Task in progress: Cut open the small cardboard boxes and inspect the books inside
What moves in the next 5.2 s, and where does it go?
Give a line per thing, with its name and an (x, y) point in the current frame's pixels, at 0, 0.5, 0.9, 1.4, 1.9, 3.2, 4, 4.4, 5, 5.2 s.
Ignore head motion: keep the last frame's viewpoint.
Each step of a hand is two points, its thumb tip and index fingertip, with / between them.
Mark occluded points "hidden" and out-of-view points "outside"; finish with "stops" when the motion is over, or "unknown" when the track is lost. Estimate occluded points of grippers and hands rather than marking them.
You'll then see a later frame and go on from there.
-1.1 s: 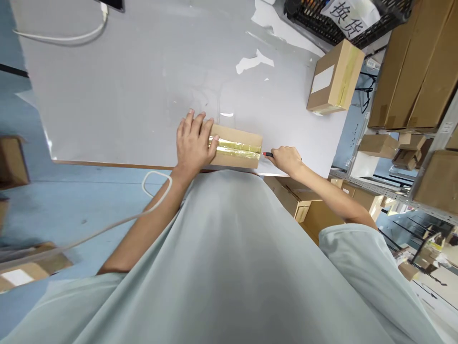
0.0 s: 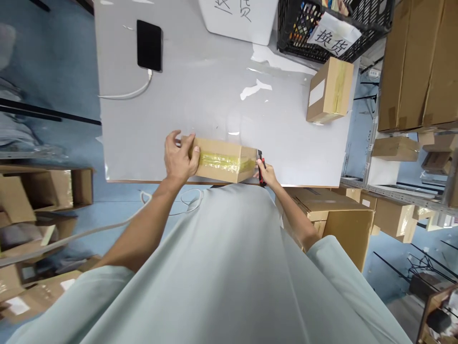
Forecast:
long small cardboard box with yellow tape: (223, 161) (252, 155) (251, 157) (251, 156) (250, 153) (252, 155) (248, 153) (248, 155) stops
red and black utility knife: (262, 167) (275, 156) (284, 161) (240, 167) (234, 161) (289, 160) (275, 164) (275, 163) (275, 170) (275, 169)
right hand: (257, 155)/(255, 165) (269, 152)/(274, 151) (277, 161)/(283, 154) (236, 171)/(238, 156) (229, 167)/(236, 154) (284, 160)/(286, 155) (273, 167)/(277, 159) (272, 167)/(279, 159) (271, 173)/(276, 171) (271, 174)/(277, 171)

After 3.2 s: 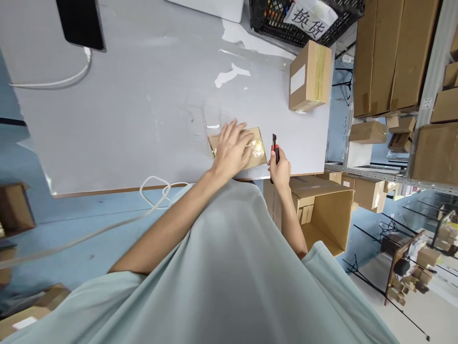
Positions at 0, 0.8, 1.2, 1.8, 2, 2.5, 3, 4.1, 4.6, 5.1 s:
long small cardboard box with yellow tape: (238, 149) (234, 148) (234, 149) (234, 152) (234, 152) (237, 152) (236, 151) (221, 151) (219, 150) (217, 148)
red and black utility knife: (276, 151) (263, 157) (263, 156) (264, 163) (263, 162) (265, 169) (264, 172) (262, 148) (218, 155) (207, 154)
left hand: (254, 146)/(254, 137) (256, 147)/(254, 144) (256, 148)/(258, 143) (256, 150)/(260, 145) (256, 151)/(259, 146) (257, 151)/(259, 146) (257, 151)/(256, 144) (182, 152)/(188, 141) (196, 158)/(196, 145) (196, 158)/(197, 145)
right hand: (272, 152)/(273, 146) (261, 159)/(264, 151) (261, 160)/(266, 151) (261, 166)/(265, 164) (261, 167)/(266, 164) (263, 171)/(266, 167) (264, 174)/(265, 168) (257, 149)/(256, 150) (213, 156)/(216, 153) (200, 155)/(208, 152)

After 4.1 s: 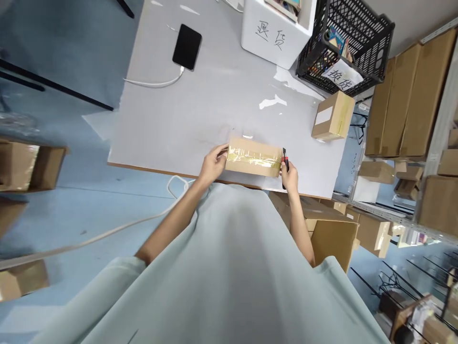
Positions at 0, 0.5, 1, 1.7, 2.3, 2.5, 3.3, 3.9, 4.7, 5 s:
long small cardboard box with yellow tape: (254, 158) (252, 156) (252, 155) (254, 156) (254, 158) (250, 157) (261, 149) (263, 156) stops
red and black utility knife: (286, 162) (253, 160) (243, 157) (248, 157) (289, 164) (291, 167) (291, 160) (273, 167) (249, 168) (248, 177)
left hand: (227, 152)/(231, 145) (233, 159)/(235, 149) (233, 159)/(236, 149) (231, 159)/(234, 148) (231, 158)/(231, 147) (227, 152)/(225, 146) unknown
right hand: (283, 162)/(280, 164) (250, 160)/(250, 158) (239, 157)/(243, 156) (248, 160)/(248, 159) (287, 165)/(286, 166) (287, 167)/(284, 166) (280, 157)/(281, 161) (269, 166)/(271, 165) (246, 170)/(248, 168) (248, 178)/(250, 176)

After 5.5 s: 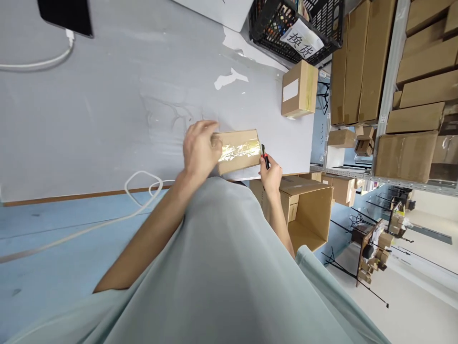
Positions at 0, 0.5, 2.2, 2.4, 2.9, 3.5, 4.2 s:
long small cardboard box with yellow tape: (236, 151) (234, 148) (238, 151) (237, 150) (228, 151) (215, 153) (246, 153)
left hand: (224, 140)/(227, 130) (252, 154)/(256, 148) (253, 157)/(258, 150) (252, 158)/(256, 151) (239, 154)/(236, 144) (203, 159)/(194, 147) (222, 149)/(217, 148)
right hand: (262, 158)/(261, 155) (261, 155)/(259, 150) (263, 168)/(260, 168) (264, 171)/(262, 171) (271, 160)/(272, 157) (240, 150)/(235, 152) (265, 152)/(266, 153)

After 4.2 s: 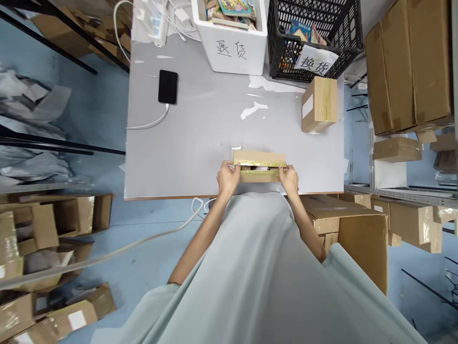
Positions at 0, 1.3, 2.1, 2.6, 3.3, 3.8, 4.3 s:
small peach illustrated book: hidden (256, 163) (256, 163) (253, 163) (252, 164) (273, 149) (260, 140)
left hand: (237, 164)/(234, 164) (248, 188)/(251, 172) (255, 172)/(260, 168) (257, 175)/(255, 168) (256, 169)/(257, 163) (254, 152)/(253, 146) (251, 139)/(246, 139)
right hand: (280, 166)/(282, 168) (278, 168)/(277, 151) (261, 171)/(252, 166) (253, 165)/(255, 165) (257, 167)/(256, 167) (284, 163)/(285, 163) (267, 162)/(272, 156)

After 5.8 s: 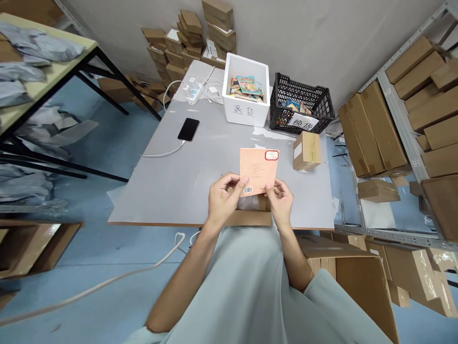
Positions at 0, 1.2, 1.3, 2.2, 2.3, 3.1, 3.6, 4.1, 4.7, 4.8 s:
small peach illustrated book: (258, 172) (260, 175) (260, 174) (263, 175) (263, 175) (271, 178) (262, 174) (242, 183) (271, 172) (269, 175)
left hand: (249, 177)/(245, 186) (255, 183)/(248, 183) (253, 180)/(246, 181) (254, 179)/(253, 180) (254, 180)/(252, 181) (279, 193)/(282, 192) (253, 174)/(253, 175) unknown
right hand: (268, 184)/(269, 179) (265, 186)/(261, 190) (268, 185)/(266, 178) (271, 184)/(266, 185) (269, 184)/(264, 184) (269, 183)/(251, 189) (270, 185)/(271, 186) (236, 209)/(230, 208) (269, 174)/(253, 182) (272, 175)/(249, 194)

